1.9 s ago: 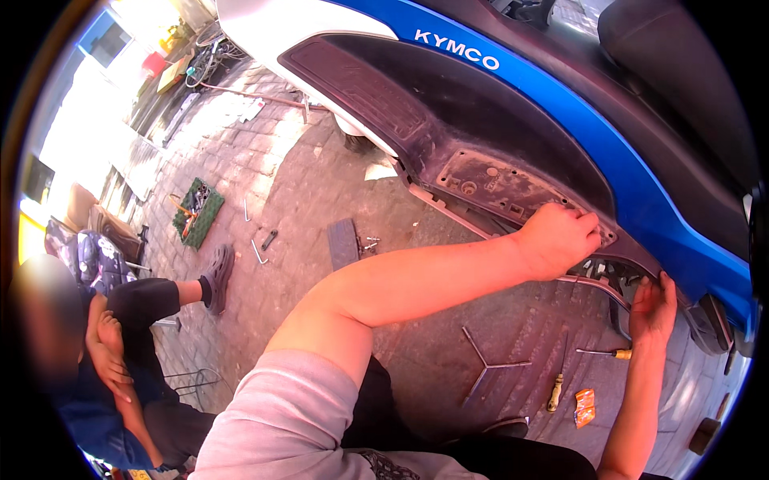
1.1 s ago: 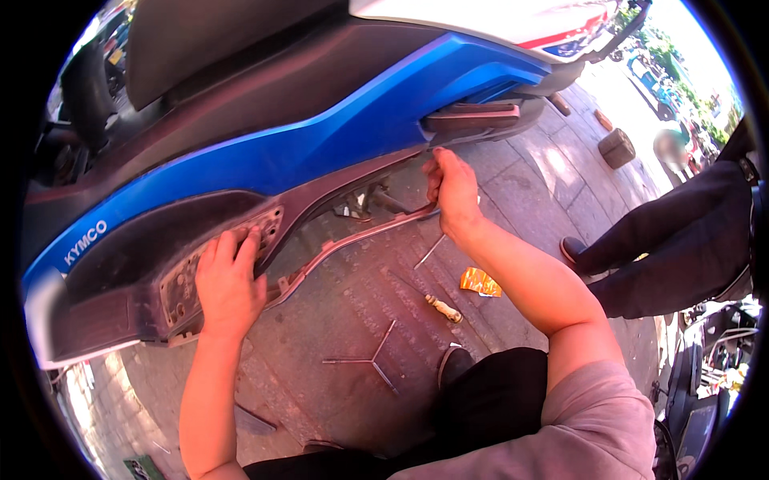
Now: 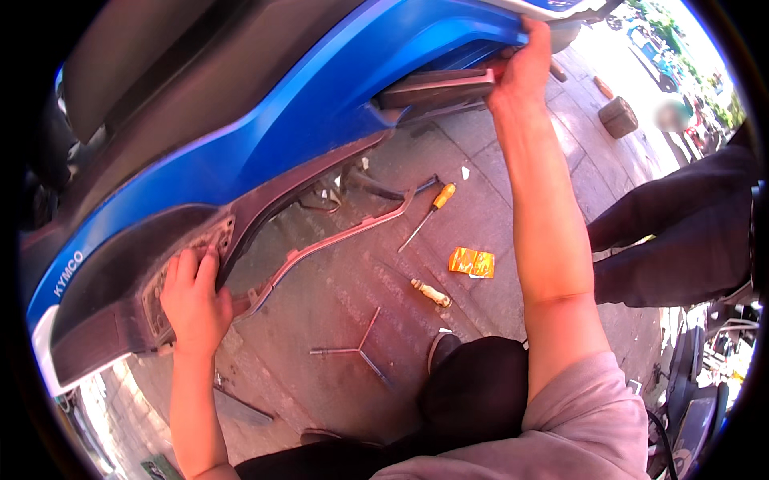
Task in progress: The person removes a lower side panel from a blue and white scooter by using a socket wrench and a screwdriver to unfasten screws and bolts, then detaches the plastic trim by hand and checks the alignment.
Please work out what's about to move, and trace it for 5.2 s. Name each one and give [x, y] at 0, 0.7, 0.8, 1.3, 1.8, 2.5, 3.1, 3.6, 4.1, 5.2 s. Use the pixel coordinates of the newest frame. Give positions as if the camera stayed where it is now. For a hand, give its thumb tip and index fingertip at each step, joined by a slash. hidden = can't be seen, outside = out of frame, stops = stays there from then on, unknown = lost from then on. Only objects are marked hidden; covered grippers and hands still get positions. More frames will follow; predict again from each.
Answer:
left hand: [215, 288]/[214, 250] [296, 156]/[330, 153] [296, 147]/[322, 142] [310, 158]/[325, 152] [318, 151]/[334, 150] [300, 148]/[324, 152] [288, 167]/[303, 168] [309, 176]/[314, 173] [290, 186]/[308, 180] [268, 191]/[292, 172]
right hand: [531, 16]/[497, 9] [522, 25]/[489, 20] [519, 22]/[485, 15] [503, 30]/[469, 34] [491, 38]/[459, 40] [489, 37]/[463, 44] [496, 38]/[467, 41] [461, 89]/[468, 106] [281, 185]/[309, 192] [267, 223]/[284, 217]

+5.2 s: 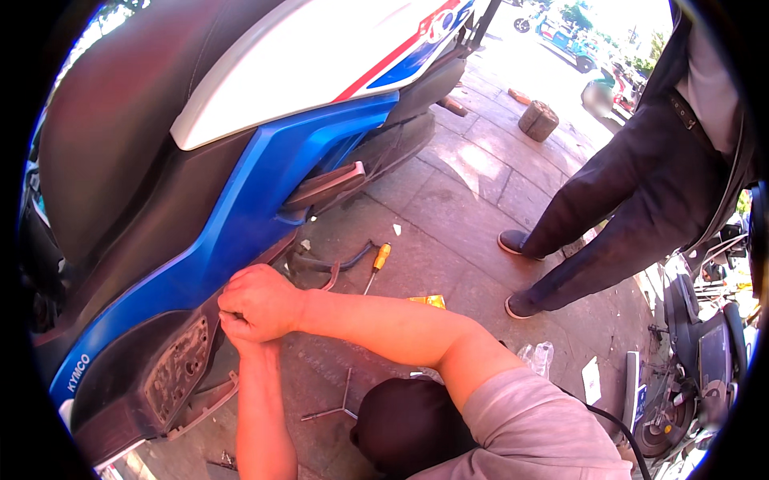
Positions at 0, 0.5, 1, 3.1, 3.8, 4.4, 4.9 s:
screwdriver with worn pale yellow handle: [383, 341] [383, 341] [383, 341] [383, 341] [328, 418] outside outside
left hand: [226, 290]/[241, 272] [221, 324]/[239, 318] [138, 430]/[149, 435] [130, 430]/[135, 425] [145, 437]/[137, 427] [146, 429]/[139, 421] [147, 431]/[141, 425]
right hand: [229, 318]/[241, 311] [217, 304]/[230, 301] [185, 365]/[180, 358] [333, 337]/[329, 332] [325, 422]/[324, 408] outside [193, 479]/[199, 477]

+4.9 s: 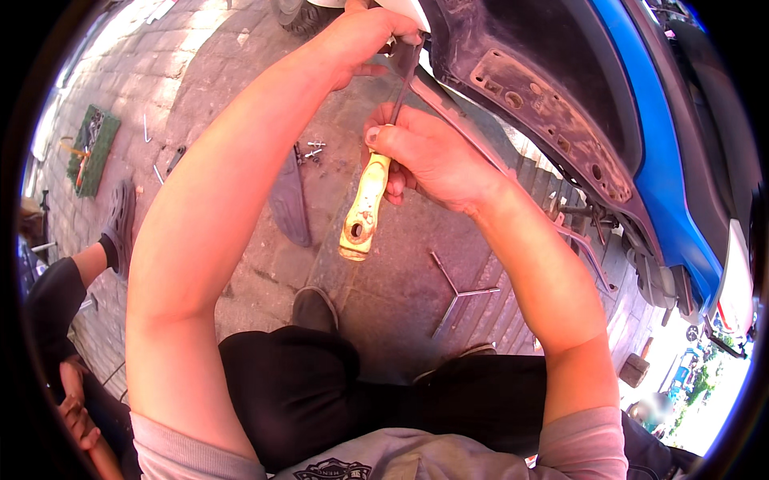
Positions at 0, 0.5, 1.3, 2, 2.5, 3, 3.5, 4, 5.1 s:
screwdriver with worn pale yellow handle: [376, 172] [356, 154] [367, 134] [381, 125] [372, 128] [389, 139] [365, 134] [367, 136] [398, 145]
left hand: [422, 36]/[399, 19] [403, 83]/[385, 93] [410, 77]/[403, 89] [401, 73]/[404, 87] [393, 64]/[399, 81] [403, 65]/[405, 80] [405, 63]/[413, 80] [408, 36]/[406, 41] [402, 62]/[404, 41]
right hand: [366, 133]/[366, 142] [353, 112]/[344, 134] [338, 139]/[329, 146] [355, 151]/[320, 156] [314, 167]/[312, 158] [330, 148]/[314, 143] [332, 158]/[323, 136] [343, 137]/[338, 148] [356, 144]/[347, 149]

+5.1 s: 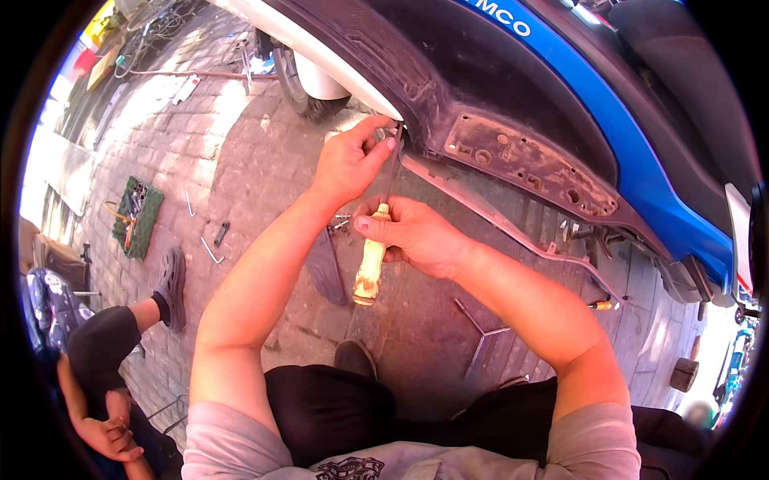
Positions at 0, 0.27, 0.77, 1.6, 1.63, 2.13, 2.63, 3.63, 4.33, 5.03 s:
screwdriver with worn pale yellow handle: [380, 220] [367, 222] [355, 220] [366, 225] [366, 223] [371, 225] [383, 227] [386, 229] [388, 233] [412, 303]
left hand: [390, 143]/[389, 124] [387, 144]/[388, 119] [365, 132]/[373, 121] [378, 138]/[387, 129] [380, 137]/[389, 128] [391, 134]/[397, 123] [393, 134]/[397, 128] [392, 129]/[393, 123] [389, 132]/[394, 125] [392, 175]/[391, 185]
right hand: [359, 219]/[356, 223] [356, 213]/[353, 222] [334, 204]/[333, 213] [341, 217]/[345, 224] [345, 214]/[345, 223] [363, 204]/[356, 213] [359, 205]/[366, 222] [382, 190]/[382, 220] [381, 196]/[386, 224] [421, 316]/[426, 315]

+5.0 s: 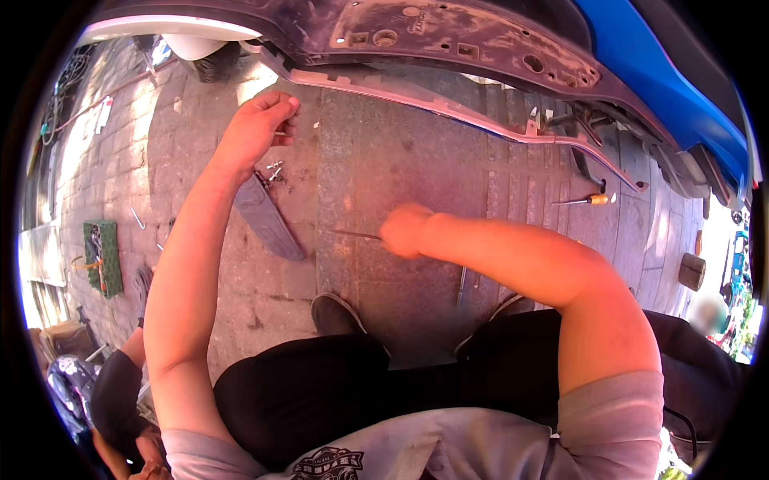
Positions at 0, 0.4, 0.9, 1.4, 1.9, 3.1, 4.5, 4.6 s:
screwdriver with worn pale yellow handle: [375, 238] [411, 293] stops
screwdriver with orange-yellow handle: [589, 200] [589, 200] [589, 200] [589, 200] [588, 203] [724, 131] hidden hidden
left hand: [297, 103]/[300, 114] [333, 150]/[329, 158] [344, 173]/[337, 178] [312, 158]/[311, 167] [349, 138]/[345, 146] [359, 42]/[367, 51] [368, 51]/[365, 54] [363, 46]/[361, 48]
right hand: [389, 249]/[396, 245] [428, 232]/[433, 215] [424, 214]/[425, 202] [404, 217]/[403, 201] [597, 223]/[598, 198] [727, 245]/[722, 231] unknown

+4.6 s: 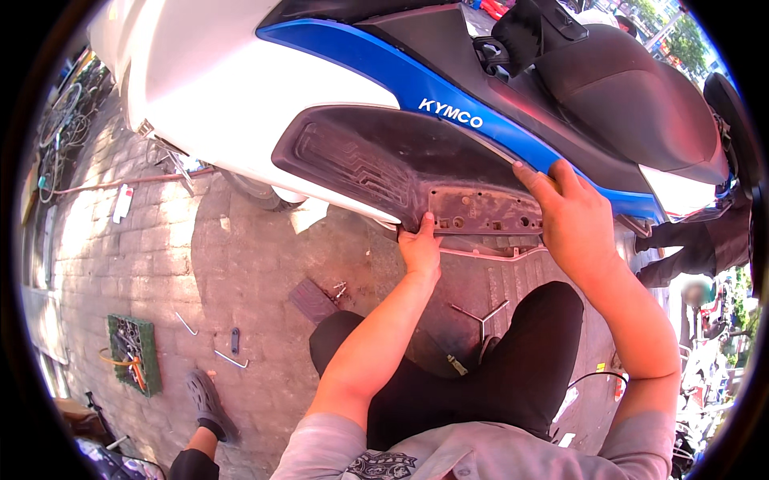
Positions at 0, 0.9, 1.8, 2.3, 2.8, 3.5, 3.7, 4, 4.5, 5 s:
screwdriver with orange-yellow handle: [514, 162] [510, 147] [558, 173] [541, 162] [544, 157] [543, 153] [547, 157] [542, 157] [538, 158] [547, 175]
left hand: [430, 213]/[420, 209] [427, 212]/[413, 207] [431, 218]/[425, 210] [437, 216]/[432, 214] [439, 215]/[433, 212] [445, 213]/[442, 210] [438, 210]/[443, 211] [420, 240]/[404, 241] [390, 202]/[330, 177] [307, 185]/[335, 167]
right hand: [549, 202]/[524, 166] [549, 188]/[517, 151] [576, 196]/[554, 162] [577, 191]/[552, 161] [578, 181]/[555, 150] [578, 180]/[548, 149] [584, 182]/[556, 152] [578, 184]/[553, 155] [570, 187]/[547, 160] [569, 207]/[560, 171]

